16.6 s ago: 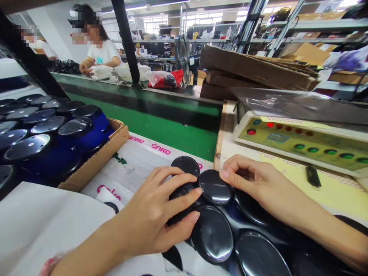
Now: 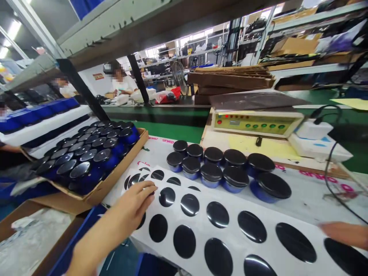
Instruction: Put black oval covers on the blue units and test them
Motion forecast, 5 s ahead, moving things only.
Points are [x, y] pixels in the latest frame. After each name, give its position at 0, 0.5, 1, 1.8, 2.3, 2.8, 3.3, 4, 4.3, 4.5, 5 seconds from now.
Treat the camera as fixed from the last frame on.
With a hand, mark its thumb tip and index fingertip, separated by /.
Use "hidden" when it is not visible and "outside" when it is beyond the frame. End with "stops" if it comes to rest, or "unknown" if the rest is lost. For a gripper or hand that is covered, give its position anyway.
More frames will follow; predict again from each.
white sheet of black oval covers: [221, 234] [191, 223] [183, 198] [160, 180] stops
black oval cover: hidden [186, 207] [197, 159] [175, 157] stops
black oval cover: hidden hidden hidden hidden hidden hidden hidden hidden [180, 160] [177, 135] [178, 143]
left hand: [153, 194]/[158, 185] [166, 206]/[165, 183] [164, 185]/[163, 159] [176, 172]/[177, 155] [176, 170]/[177, 154] [175, 169]/[177, 154] [176, 171]/[176, 155] [176, 172]/[173, 145] [174, 171]/[170, 143] [173, 165]/[169, 144] [173, 166]/[171, 149]

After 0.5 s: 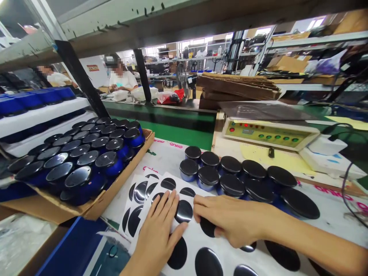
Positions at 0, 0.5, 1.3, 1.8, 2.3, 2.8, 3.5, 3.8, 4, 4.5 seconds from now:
white sheet of black oval covers: [216, 245] [204, 215] [174, 192] stops
black oval cover: [208, 225] [229, 173] [190, 165] stops
black oval cover: hidden hidden hidden hidden hidden hidden hidden [206, 173] [194, 142] [193, 149]
left hand: [182, 223]/[181, 196] [179, 197]/[178, 167] [190, 182]/[190, 162] [191, 180]/[191, 162] [191, 179]/[190, 162] [191, 181]/[189, 162] [191, 183]/[188, 152] [191, 181]/[185, 149] [188, 174]/[183, 150] [188, 176]/[184, 156]
right hand: [222, 231]/[203, 226] [225, 152]/[235, 160] [190, 153]/[197, 162] [193, 156]/[197, 163] [194, 157]/[199, 163] [195, 158]/[198, 163] [177, 203]/[179, 207] [205, 151]/[213, 160] [197, 135]/[203, 142] [193, 143]/[199, 148]

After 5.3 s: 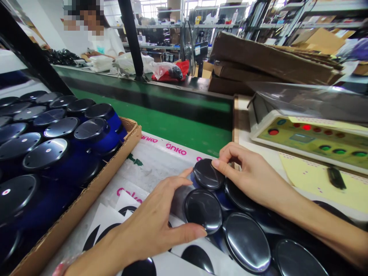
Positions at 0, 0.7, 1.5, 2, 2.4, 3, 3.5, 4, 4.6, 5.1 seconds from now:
blue unit with black top: [208, 176] [208, 176] [163, 111] [143, 110] [140, 108] [127, 97] stops
blue unit with black top: [202, 213] [202, 213] [147, 138] [126, 109] [122, 106] [104, 94] stops
blue unit with black top: [239, 195] [239, 195] [240, 191] [233, 176] [226, 162] [195, 99] stops
blue unit with black top: [246, 243] [246, 243] [253, 255] [165, 114] [162, 112] [149, 103] stops
blue unit with black top: [283, 213] [283, 213] [283, 213] [283, 213] [283, 213] [225, 149] [190, 126] hidden hidden [170, 122]
blue unit with black top: [298, 261] [298, 261] [298, 261] [298, 261] [298, 261] [253, 193] [182, 121] [183, 118] stops
blue unit with black top: [297, 207] [297, 207] [297, 207] [297, 207] [297, 207] [289, 206] [274, 190] [245, 158] [222, 134] [218, 131]
blue unit with black top: outside outside outside outside outside [295, 248] [241, 199] [191, 136] [194, 108] [206, 128]
left hand: [199, 232]/[192, 184] [211, 271]/[213, 195] [164, 111]/[161, 103] [143, 101]/[141, 90] [191, 141]/[193, 121] [235, 216]/[250, 175] [199, 128]/[192, 118] [207, 149]/[209, 129] [221, 99]/[216, 86] [243, 126]/[242, 116]
right hand: [214, 159]/[224, 167] [232, 175]/[226, 156] outside/[226, 221] [162, 115]/[169, 110] [213, 120]/[210, 114] outside/[302, 237] outside/[283, 219] [204, 145]/[206, 133] [214, 136]/[214, 126] outside/[341, 182]

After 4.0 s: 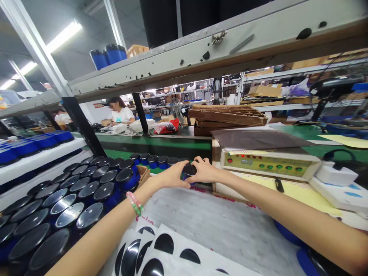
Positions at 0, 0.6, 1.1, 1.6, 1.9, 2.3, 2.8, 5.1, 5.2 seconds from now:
blue unit with black top: [214, 178] [201, 167] [192, 166] [192, 166] [192, 166] [192, 166] [192, 166] hidden hidden
blue unit with black top: [189, 172] [188, 149] [203, 163] [194, 166] [194, 166] [194, 166] [194, 166] hidden hidden
blue unit with black top: [287, 232] [287, 232] [287, 232] [297, 221] [284, 218] [186, 157] [188, 144] hidden hidden
blue unit with black top: [316, 263] [316, 263] [316, 263] outside [256, 212] [203, 164] [191, 166] hidden hidden
left hand: [189, 178]/[190, 165] [192, 148]/[189, 142] [210, 161]/[209, 154] [255, 211]/[260, 195] [222, 203]/[226, 198] [196, 192]/[195, 193] [194, 191]/[195, 192] outside outside
right hand: [190, 176]/[191, 168] [196, 169]/[196, 162] [261, 190]/[253, 184] [296, 232]/[274, 201] [282, 226]/[268, 200] [187, 163]/[183, 149] [187, 146]/[188, 142] outside outside

